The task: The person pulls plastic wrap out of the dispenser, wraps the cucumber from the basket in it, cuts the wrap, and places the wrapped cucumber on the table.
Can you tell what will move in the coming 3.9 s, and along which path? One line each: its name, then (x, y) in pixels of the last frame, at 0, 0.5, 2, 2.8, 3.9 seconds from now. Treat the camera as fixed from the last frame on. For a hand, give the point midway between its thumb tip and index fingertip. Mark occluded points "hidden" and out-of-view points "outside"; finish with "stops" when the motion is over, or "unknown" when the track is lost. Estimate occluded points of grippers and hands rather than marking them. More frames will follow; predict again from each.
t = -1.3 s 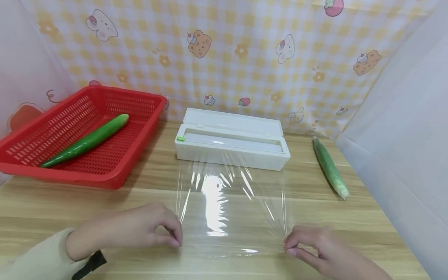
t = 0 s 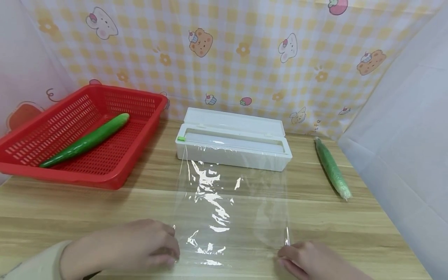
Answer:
clear plastic wrap sheet: (232, 210) (225, 192) stops
white plastic wrap dispenser: (234, 145) (234, 145) (227, 137) stops
left hand: (172, 265) (180, 169) (180, 158) (158, 154) (98, 110)
right hand: (278, 264) (286, 179) (268, 165) (223, 209) (115, 186)

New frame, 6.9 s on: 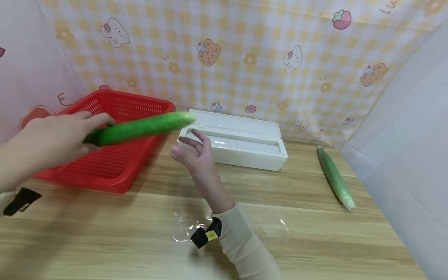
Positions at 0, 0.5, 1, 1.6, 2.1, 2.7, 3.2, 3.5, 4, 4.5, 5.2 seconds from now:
green cucumber: (126, 131) (157, 155) (198, 179) (231, 203) (230, 208) stops
left hand: (99, 141) (124, 166) (165, 183) (205, 205) (208, 210) (208, 210) (210, 208) (210, 210) (210, 209) (210, 208) (220, 228)
right hand: (180, 139) (196, 145) (233, 179) (261, 203) (259, 208) (259, 208) (261, 207) (262, 208) (254, 226) (246, 242) (249, 221)

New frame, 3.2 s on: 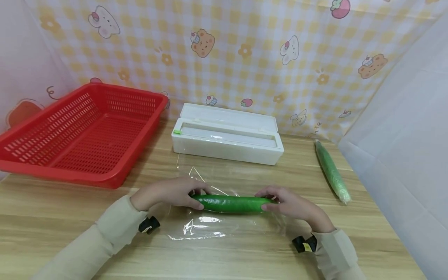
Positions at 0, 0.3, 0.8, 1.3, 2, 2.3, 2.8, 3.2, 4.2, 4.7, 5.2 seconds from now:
clear plastic wrap sheet: (227, 188) (227, 188) (227, 188) (226, 189) (227, 185) (227, 183) (227, 179) stops
left hand: (204, 204) (204, 206) (204, 205) (205, 204) (214, 224) (211, 212) (208, 209) (205, 211) (204, 211) (202, 208) (201, 208)
right hand: (257, 203) (257, 203) (249, 222) (241, 238) (244, 217) (244, 210) (245, 208) (265, 205) (272, 202) (273, 196) (264, 204)

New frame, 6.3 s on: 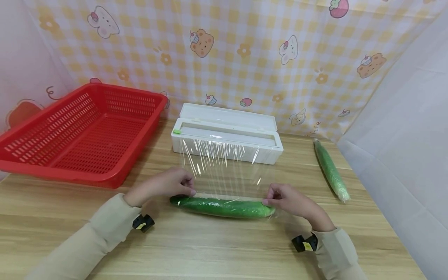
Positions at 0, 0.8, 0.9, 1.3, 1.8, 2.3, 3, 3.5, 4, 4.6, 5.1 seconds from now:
left hand: (189, 195) (188, 195) (188, 195) (186, 192) (185, 195) (186, 197) (187, 203) (186, 207) (186, 206) (185, 207) (185, 197)
right hand: (265, 204) (263, 201) (263, 202) (259, 202) (260, 204) (260, 205) (260, 204) (262, 206) (261, 190) (243, 211) (244, 211)

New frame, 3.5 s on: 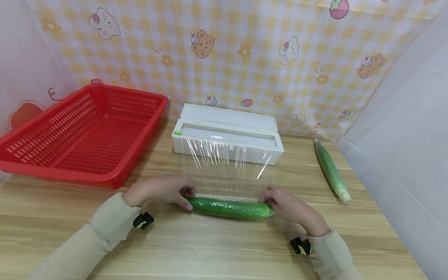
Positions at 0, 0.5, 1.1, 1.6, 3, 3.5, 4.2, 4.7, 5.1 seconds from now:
green cucumber: (223, 208) (222, 207) (221, 207) (222, 205) (225, 203) (225, 199) (221, 195) (222, 194) (221, 191)
left hand: (187, 207) (187, 207) (186, 208) (186, 197) (201, 204) (197, 200) (200, 196) (200, 192) (205, 182)
right hand: (262, 206) (261, 190) (244, 212) (245, 211) (247, 203) (250, 201) (237, 194) (233, 197) (232, 191)

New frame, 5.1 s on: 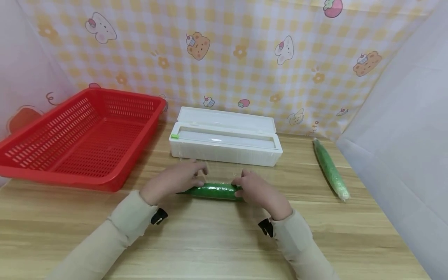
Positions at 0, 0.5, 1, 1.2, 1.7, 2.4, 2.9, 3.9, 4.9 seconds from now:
clear plastic wrap sheet: (224, 171) (225, 169) (224, 167) (224, 165) (225, 162) (224, 160) (223, 158) (230, 161) (230, 161)
green cucumber: (220, 191) (225, 190) (223, 185) (224, 182) (224, 176) (223, 169) (220, 166) (225, 167) (225, 167)
left hand: (203, 183) (214, 195) (214, 186) (216, 181) (213, 175) (207, 168) (202, 156) (171, 135) (174, 133)
right hand: (231, 191) (232, 188) (233, 189) (233, 186) (234, 174) (237, 170) (226, 166) (171, 145) (171, 146)

